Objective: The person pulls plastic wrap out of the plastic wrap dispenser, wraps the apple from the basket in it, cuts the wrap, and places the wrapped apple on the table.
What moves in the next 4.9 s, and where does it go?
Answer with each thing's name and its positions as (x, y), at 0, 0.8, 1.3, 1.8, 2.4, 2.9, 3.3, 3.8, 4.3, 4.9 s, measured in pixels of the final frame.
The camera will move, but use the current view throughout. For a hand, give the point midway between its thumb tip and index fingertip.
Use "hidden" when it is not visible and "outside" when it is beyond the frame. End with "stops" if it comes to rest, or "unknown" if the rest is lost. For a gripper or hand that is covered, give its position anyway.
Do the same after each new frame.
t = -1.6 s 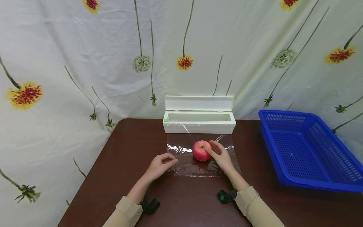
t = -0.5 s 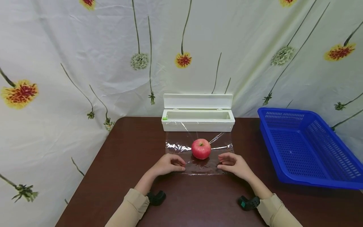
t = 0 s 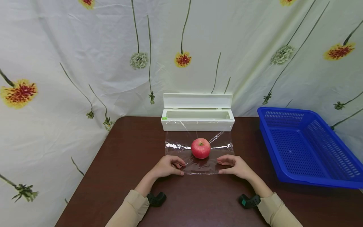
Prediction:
clear plastic wrap sheet: (200, 149) (200, 147) (200, 144) (200, 142) (199, 140) (199, 139) (200, 139) (199, 138) stops
left hand: (178, 169) (178, 167) (178, 160) (178, 153) (181, 146) (185, 144) (185, 146) (186, 147) (188, 147) (187, 142)
right hand: (211, 165) (212, 165) (213, 158) (213, 152) (209, 146) (206, 144) (205, 144) (204, 143) (204, 143) (202, 138)

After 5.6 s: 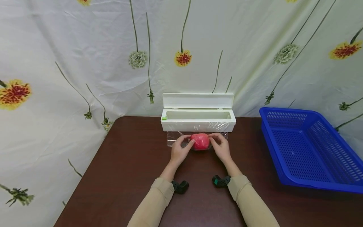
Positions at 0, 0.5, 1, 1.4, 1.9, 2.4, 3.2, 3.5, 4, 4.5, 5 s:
right hand: (202, 136) (200, 136) (196, 140) (197, 140) (198, 141) (198, 140) (198, 139) (197, 140) (197, 141) stops

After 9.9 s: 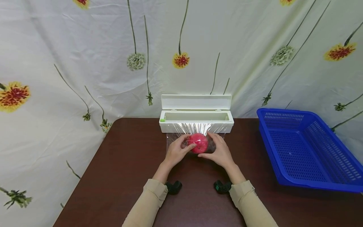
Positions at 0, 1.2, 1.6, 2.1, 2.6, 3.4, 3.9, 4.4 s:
red apple: (198, 143) (198, 143) (198, 143) (198, 142) (198, 139) stops

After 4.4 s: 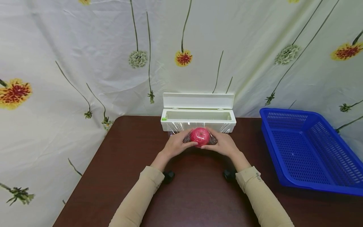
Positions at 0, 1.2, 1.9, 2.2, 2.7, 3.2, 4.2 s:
left hand: (190, 136) (189, 138) (188, 139) (188, 139) (188, 139) (188, 139) (184, 146)

